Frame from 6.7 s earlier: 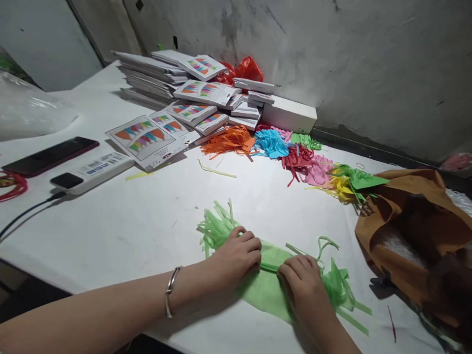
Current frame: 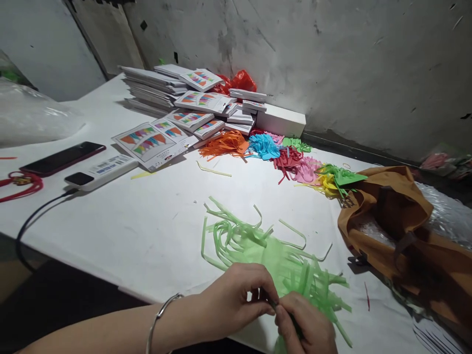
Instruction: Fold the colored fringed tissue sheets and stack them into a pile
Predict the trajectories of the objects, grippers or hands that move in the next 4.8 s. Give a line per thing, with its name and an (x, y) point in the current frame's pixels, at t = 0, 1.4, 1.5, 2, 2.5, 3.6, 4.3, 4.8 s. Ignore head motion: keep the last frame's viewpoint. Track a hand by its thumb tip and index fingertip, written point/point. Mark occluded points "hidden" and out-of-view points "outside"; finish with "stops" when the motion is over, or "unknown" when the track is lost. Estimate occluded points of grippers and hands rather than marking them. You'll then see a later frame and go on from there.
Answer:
green fringed tissue sheet: (280, 317) (175, 190) (165, 190) (172, 183) stops
green fringed tissue sheet: (273, 261) (273, 261) (273, 261) (265, 260) (267, 268) (265, 265) (263, 272) (262, 272)
left hand: (273, 312)/(276, 307) (135, 179)/(127, 164) (157, 192)/(150, 171) (241, 246)/(244, 224) (251, 292)/(263, 293) (247, 260)/(247, 266) (248, 273)/(247, 283) (243, 272)/(243, 280)
right hand: (281, 307)/(275, 323) (276, 302)/(270, 283) (263, 299)/(256, 276) (258, 307)/(257, 280) (278, 310)/(266, 295) (282, 280)/(276, 267) (278, 288)/(269, 285) (288, 292)/(275, 287)

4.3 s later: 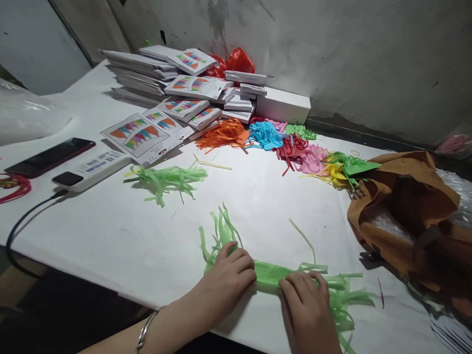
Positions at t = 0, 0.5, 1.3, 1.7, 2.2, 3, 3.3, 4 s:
green fringed tissue sheet: (270, 276) (269, 277) (267, 270) (264, 275) (267, 276) (260, 278) (266, 279) (265, 277)
left hand: (253, 273)/(253, 283) (248, 271)/(248, 281) (252, 259)/(250, 265) (253, 272)/(252, 282) (250, 265)/(250, 273) (252, 270)/(254, 280) (252, 270)/(252, 281) (259, 272)/(256, 280)
right hand: (286, 289)/(277, 285) (297, 293)/(283, 287) (284, 280)/(273, 276) (274, 283)/(266, 284) (287, 271)/(286, 282) (270, 279)/(262, 288) (285, 283)/(277, 286) (273, 278)/(266, 281)

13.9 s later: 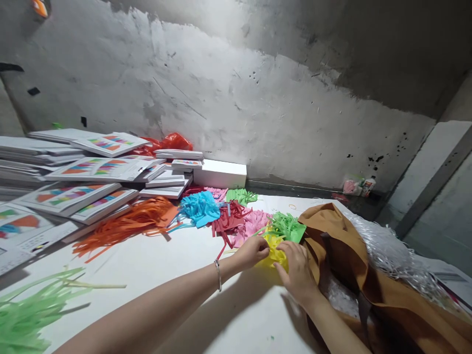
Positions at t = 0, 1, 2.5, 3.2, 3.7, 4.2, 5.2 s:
yellow fringed tissue sheet: (274, 252) (275, 249) outside outside outside outside outside
bunch of yellow fringed tissue: (274, 246) (271, 236) (279, 232) stops
left hand: (273, 250)/(270, 250) (274, 220)/(273, 220) outside unknown
right hand: (278, 261)/(275, 250) (286, 266)/(282, 270) outside outside outside outside outside

